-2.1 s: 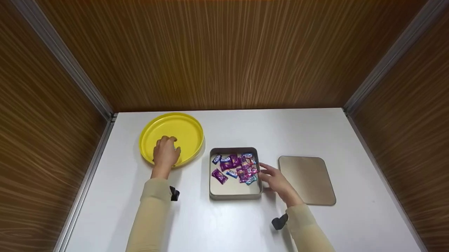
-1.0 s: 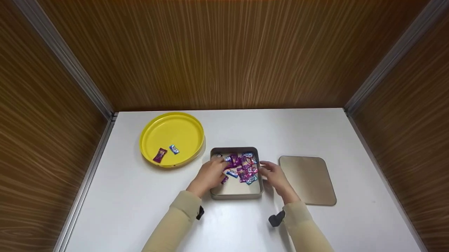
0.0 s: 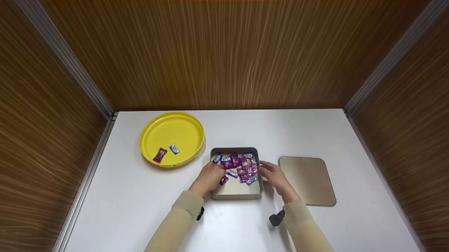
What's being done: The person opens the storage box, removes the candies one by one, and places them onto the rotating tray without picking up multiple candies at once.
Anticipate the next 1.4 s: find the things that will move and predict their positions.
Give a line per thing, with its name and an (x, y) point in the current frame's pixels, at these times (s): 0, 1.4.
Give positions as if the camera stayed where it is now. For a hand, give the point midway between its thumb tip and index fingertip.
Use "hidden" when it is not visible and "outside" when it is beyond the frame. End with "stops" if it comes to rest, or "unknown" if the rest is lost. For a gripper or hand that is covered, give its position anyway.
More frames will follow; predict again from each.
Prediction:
left hand: (224, 174) (226, 165)

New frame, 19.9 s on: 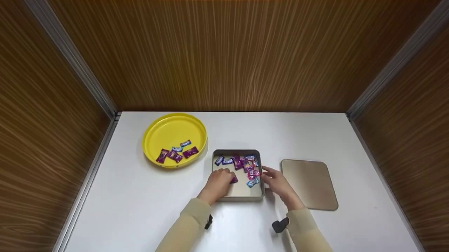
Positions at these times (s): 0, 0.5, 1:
purple wrapped candy: (234, 178) (228, 170) hidden

